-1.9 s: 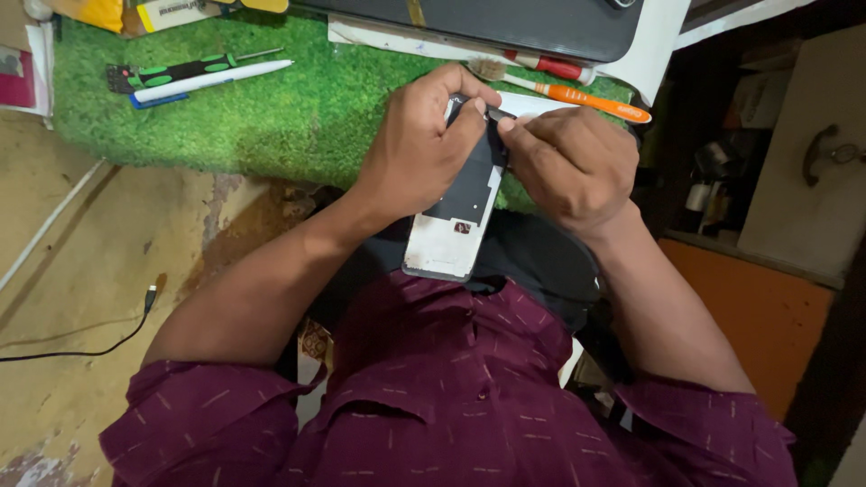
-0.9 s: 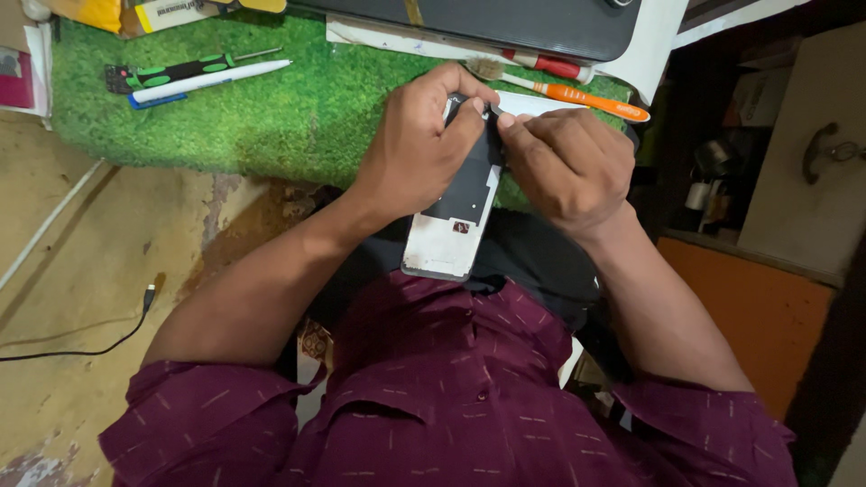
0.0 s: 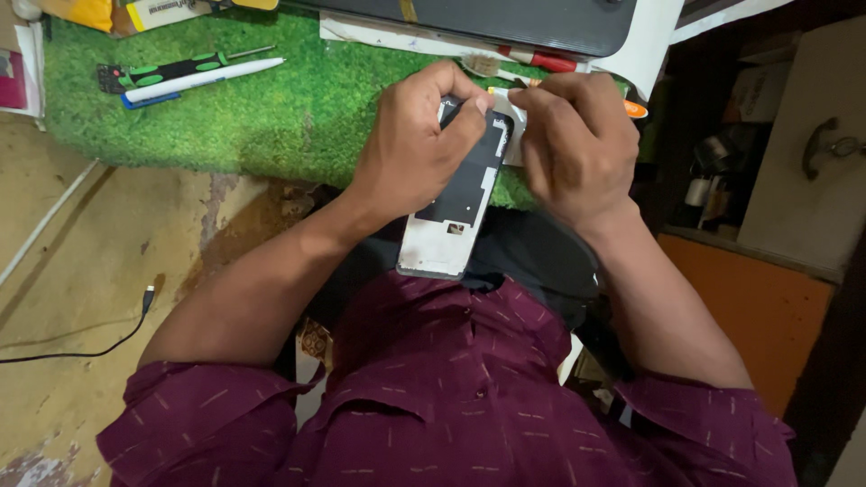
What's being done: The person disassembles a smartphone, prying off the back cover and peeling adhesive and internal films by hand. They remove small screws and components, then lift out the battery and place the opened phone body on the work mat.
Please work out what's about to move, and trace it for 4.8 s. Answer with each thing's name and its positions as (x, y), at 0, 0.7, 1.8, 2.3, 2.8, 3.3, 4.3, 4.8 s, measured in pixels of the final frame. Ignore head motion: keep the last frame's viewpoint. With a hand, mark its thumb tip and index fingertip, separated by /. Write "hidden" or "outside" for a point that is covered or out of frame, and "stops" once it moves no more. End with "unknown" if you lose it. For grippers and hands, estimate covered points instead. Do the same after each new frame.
opened smartphone body: (455, 192) (449, 194) (401, 139) (421, 141) (428, 140) (436, 125) (479, 171) (472, 183)
orange toothbrush: (521, 80) (521, 80) (521, 80) (550, 79) (474, 204) hidden hidden hidden
left hand: (487, 101)/(481, 104) (479, 101)/(468, 110) (419, 89)/(408, 52) (452, 97)/(447, 78) (452, 89)/(440, 70) (462, 71)/(447, 49) (506, 155)/(500, 127) (506, 146)/(503, 125)
right hand: (537, 112)/(523, 95) (491, 117)/(506, 110) (532, 72)/(534, 64) (576, 80)/(585, 78) (542, 118)/(561, 104) (450, 198)/(444, 178) (511, 120)/(524, 129) (566, 100)/(556, 104)

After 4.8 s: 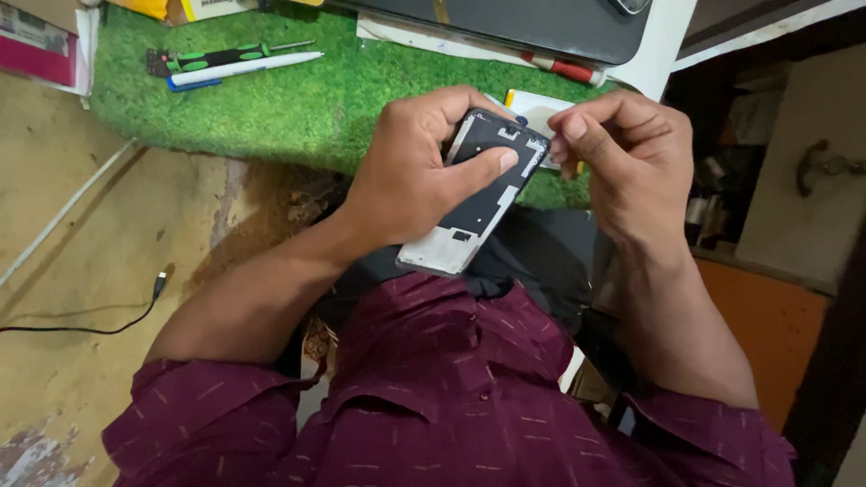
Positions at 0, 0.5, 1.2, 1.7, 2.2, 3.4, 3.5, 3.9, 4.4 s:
opened smartphone body: (475, 193) (475, 199) (504, 120) (504, 62) (585, 48) (618, 59) (614, 54) (533, 53) (412, 37)
left hand: (510, 158)/(509, 138) (513, 165)/(516, 137) (489, 135)/(496, 131) (477, 99)/(487, 44) (509, 162)/(516, 94) (500, 162)/(519, 109) (500, 164)/(519, 110) (490, 150)/(505, 94) (460, 88)/(465, 63)
right hand: (571, 117)/(561, 121) (540, 138)/(543, 140) (533, 144)/(550, 92) (530, 168)/(544, 91) (561, 151)/(617, 79) (594, 168)/(639, 101) (594, 171)/(633, 101) (570, 134)/(581, 83) (507, 115)/(514, 102)

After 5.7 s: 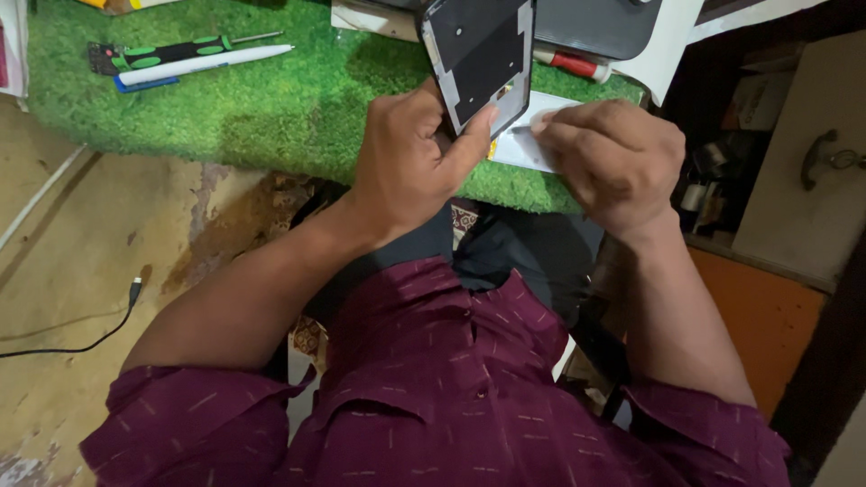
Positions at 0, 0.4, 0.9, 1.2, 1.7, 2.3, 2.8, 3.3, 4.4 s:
small metal blade with blue end: (521, 129) (531, 117) (536, 115) (535, 114) (509, 139) (530, 109) (533, 101) (509, 125) (512, 120)
left hand: (493, 114)/(486, 119) (494, 113)/(487, 121) (496, 114)/(492, 119) (495, 114)/(491, 122) (498, 114)/(497, 122) (497, 110)/(493, 127) (497, 110)/(493, 122) (501, 98)/(490, 116) (499, 94)/(488, 112)
right hand: (551, 127)/(544, 122) (562, 125)/(553, 116) (563, 118)/(559, 109) (563, 114)/(557, 108) (534, 134)/(533, 136) (554, 113)/(552, 110) (556, 102)/(546, 107) (537, 124)/(532, 127) (526, 130)/(523, 128)

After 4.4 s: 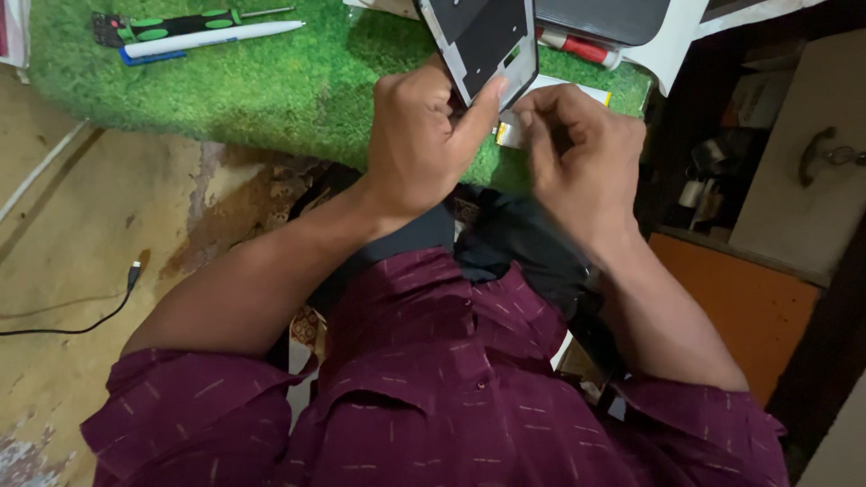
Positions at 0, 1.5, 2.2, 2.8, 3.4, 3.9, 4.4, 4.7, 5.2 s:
opened smartphone body: (480, 27) (481, 17) (486, 60) (495, 42) (372, 44) (368, 45) (408, 35) (400, 38) (426, 23)
small metal blade with blue end: (511, 110) (537, 80) (537, 80) (537, 80) (537, 80) (538, 84) (539, 87) (474, 105) hidden
left hand: (500, 82)/(488, 100) (488, 67)/(493, 54) (449, 25)/outside (418, 27)/outside outside/(360, 20) outside/(415, 13) outside outside outside
right hand: (525, 120)/(523, 118) (575, 63)/(574, 56) (529, 133)/(527, 86) (562, 93)/(570, 69) (625, 55)/(628, 67) (538, 93)/(546, 70) (521, 87)/(533, 78) (550, 65)/(547, 45) (541, 150)/(572, 70)

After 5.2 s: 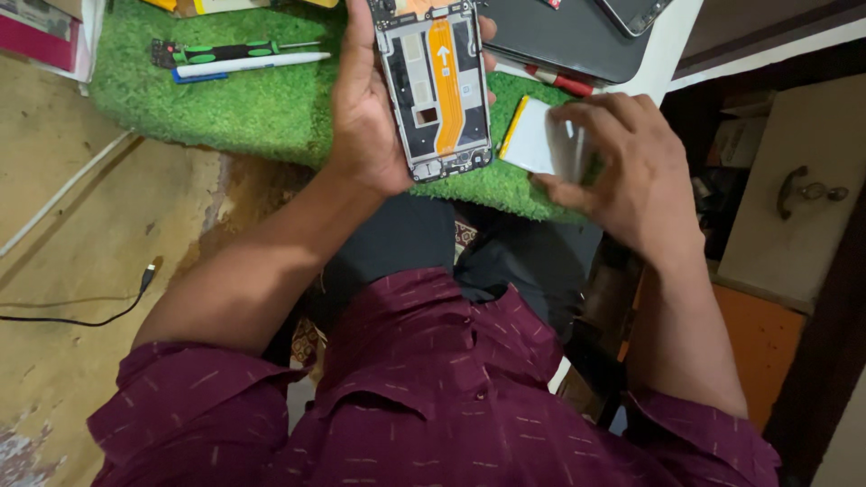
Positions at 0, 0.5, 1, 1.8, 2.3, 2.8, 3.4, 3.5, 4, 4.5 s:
opened smartphone body: (433, 68) (418, 75) (488, 109) (506, 101) (511, 109) (500, 114) (493, 121) (489, 123) (470, 142) (475, 138)
small metal blade with blue end: hidden hidden hidden (400, 84) (390, 88) (338, 108) stops
white battery with yellow edges: (544, 139) (536, 116) hidden hidden hidden hidden hidden hidden hidden hidden
small black phone component: hidden hidden hidden hidden hidden hidden hidden hidden (498, 136) (576, 145)
left hand: (340, 11)/(451, 17) (316, 11)/(431, 19) (498, 159)/(497, 62) (384, 89)/(361, 82) (388, 92)/(376, 82) (390, 39)/(380, 9) (370, 26)/(385, 5) (378, 34)/(390, 17) (463, 111)/(469, 91) (534, 146)/(525, 74)
right hand: (539, 188)/(569, 114) (528, 159)/(556, 105) (512, 201)/(549, 115) (536, 171)/(598, 84) (548, 179)/(597, 65) (539, 183)/(605, 64) (541, 193)/(606, 65) (533, 192)/(594, 66) (513, 197)/(556, 69) (573, 145)/(596, 88)

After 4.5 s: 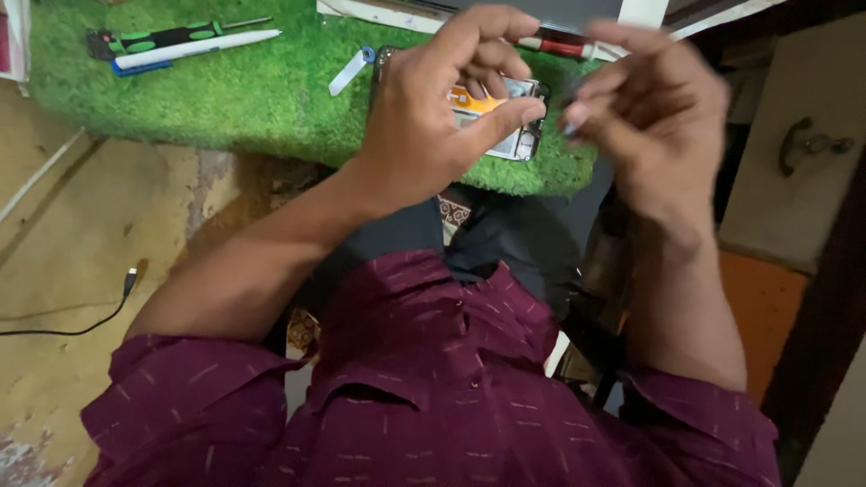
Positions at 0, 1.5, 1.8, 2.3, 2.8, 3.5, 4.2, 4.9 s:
opened smartphone body: (467, 108) (460, 120) (459, 124) (455, 126) (458, 128) (461, 104) (467, 82) (463, 83)
small black phone component: (572, 108) (528, 137) (525, 142) (520, 146) (529, 145) (536, 118) (539, 140) (503, 154)
left hand: (528, 112)/(515, 35) (480, 186)/(511, 119) (481, 189)/(510, 134) (475, 192)/(505, 137) (480, 189)/(514, 132) (478, 164)/(515, 113) (488, 166)/(529, 137) (467, 161)/(488, 145)
right hand: (569, 108)/(590, 46) (513, 148)/(546, 77) (514, 161)/(543, 87) (504, 192)/(521, 101) (512, 190)/(540, 107) (523, 130)/(545, 83) (561, 109)/(558, 98) (521, 158)/(531, 127)

